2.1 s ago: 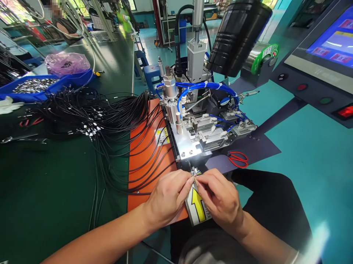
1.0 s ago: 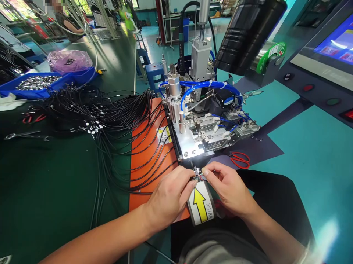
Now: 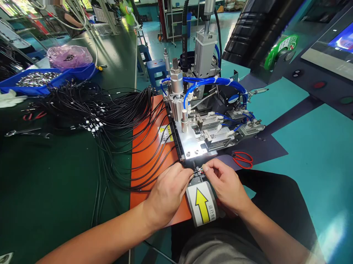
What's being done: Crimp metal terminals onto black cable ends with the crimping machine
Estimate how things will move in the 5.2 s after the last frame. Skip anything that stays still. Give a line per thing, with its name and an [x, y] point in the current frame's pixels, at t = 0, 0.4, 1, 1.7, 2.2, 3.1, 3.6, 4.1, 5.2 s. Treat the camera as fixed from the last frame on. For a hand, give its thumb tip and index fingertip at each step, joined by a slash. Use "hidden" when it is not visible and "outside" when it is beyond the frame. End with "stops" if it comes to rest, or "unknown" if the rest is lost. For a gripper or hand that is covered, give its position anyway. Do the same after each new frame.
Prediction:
black cable with stripped end: [160, 253] [160, 253] [160, 253] [160, 253] [160, 253] [160, 253] [160, 253] [160, 253] [175, 255]
left hand: [191, 178]/[194, 177] [191, 178]/[193, 178] [189, 178]/[192, 178] [187, 180]/[192, 181] [187, 182]/[194, 175] [186, 186]/[194, 174] [185, 185]/[193, 173] [186, 185]/[193, 174] [186, 196]/[189, 200]
right hand: [204, 166]/[204, 173] [204, 166]/[204, 174] [205, 166]/[205, 174] [204, 166]/[204, 174] [204, 166]/[204, 174] [205, 170]/[206, 177] [207, 170]/[207, 177] [206, 168]/[204, 173] [182, 255]/[178, 258]

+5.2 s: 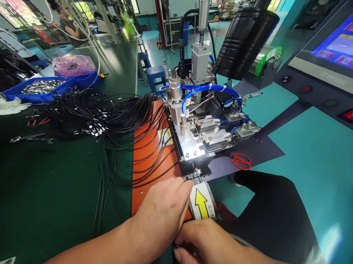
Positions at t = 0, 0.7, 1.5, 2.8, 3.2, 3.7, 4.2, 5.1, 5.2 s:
black cable with stripped end: [175, 246] [198, 176] stops
left hand: [186, 196]/[189, 199] [195, 181]/[196, 184] [194, 181]/[194, 185] stops
right hand: [183, 254]/[179, 257] [210, 182]/[209, 172] [211, 184]/[207, 177] [211, 183]/[206, 176] [211, 180]/[207, 176] [210, 182]/[205, 178] [205, 183]/[201, 183] [207, 170]/[208, 180] [206, 170]/[207, 179]

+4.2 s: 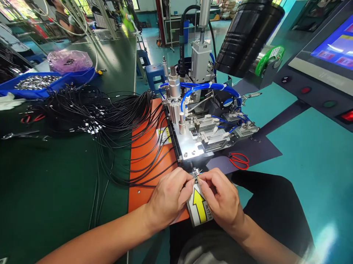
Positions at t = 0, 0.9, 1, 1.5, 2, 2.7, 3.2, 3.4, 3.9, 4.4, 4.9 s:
left hand: [191, 181]/[190, 187] [191, 182]/[192, 186] [192, 182]/[192, 186] [191, 182]/[192, 186] [191, 181]/[191, 185] [191, 181]/[192, 185] [192, 182]/[192, 186] [191, 182]/[192, 185] [192, 183]/[192, 186] [187, 181]/[195, 177] [187, 180]/[195, 178]
right hand: [203, 183]/[199, 182] [205, 169]/[206, 180] [204, 169]/[205, 178] [203, 171]/[202, 176] [202, 170]/[201, 176] [200, 171]/[200, 177] [200, 170]/[199, 174] [207, 167]/[204, 173] [203, 168]/[204, 176] stops

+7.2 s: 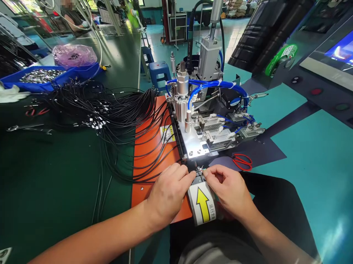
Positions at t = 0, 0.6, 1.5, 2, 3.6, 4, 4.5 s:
black cable with stripped end: [197, 172] [197, 172] [197, 172] [197, 172] [165, 168] stops
black cable with stripped end: hidden hidden hidden hidden [103, 194] [94, 215] [105, 227]
left hand: [190, 180]/[195, 176] [190, 179]/[195, 176] [191, 179]/[196, 176] [190, 179]/[195, 176] [105, 171]/[97, 165] [96, 220]/[95, 205] [107, 228]/[104, 227]
right hand: [204, 172]/[205, 178] [208, 170]/[207, 175] [207, 169]/[204, 172] [207, 164]/[205, 169] [212, 207]/[213, 213] [189, 239]/[188, 244] outside

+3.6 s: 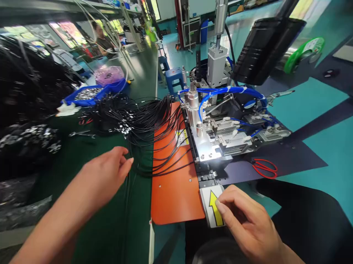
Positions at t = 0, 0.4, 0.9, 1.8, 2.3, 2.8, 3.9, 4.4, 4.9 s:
black cable with stripped end: [130, 187] [124, 203] [132, 214] [208, 202] [211, 179] stops
left hand: [131, 169]/[125, 163] [125, 208]/[124, 196] [133, 215]/[131, 214] [202, 208]/[210, 194] [208, 185]/[210, 186] [206, 184]/[209, 186] [208, 185]/[206, 190] stops
right hand: [222, 209]/[223, 215] [199, 235]/[199, 239] outside/[150, 261] [216, 203]/[212, 201] [224, 187]/[225, 174] [226, 188]/[224, 179] [224, 185]/[220, 180] [224, 187]/[218, 181] [218, 187]/[214, 186]

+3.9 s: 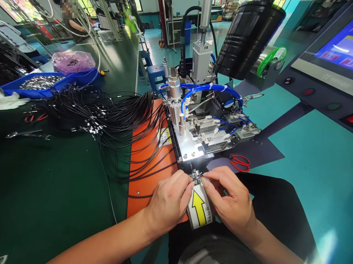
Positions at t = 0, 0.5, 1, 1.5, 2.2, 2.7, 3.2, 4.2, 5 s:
left hand: [191, 186]/[190, 191] [191, 186]/[189, 192] [190, 185]/[190, 190] [190, 186]/[192, 188] [190, 186]/[191, 189] [190, 186]/[191, 188] [185, 183]/[194, 176] stops
right hand: [208, 184]/[204, 179] [208, 186]/[202, 181] [202, 187]/[198, 186] [207, 179]/[202, 185] [207, 174]/[201, 178] [203, 173]/[202, 180] [201, 168]/[201, 176] stops

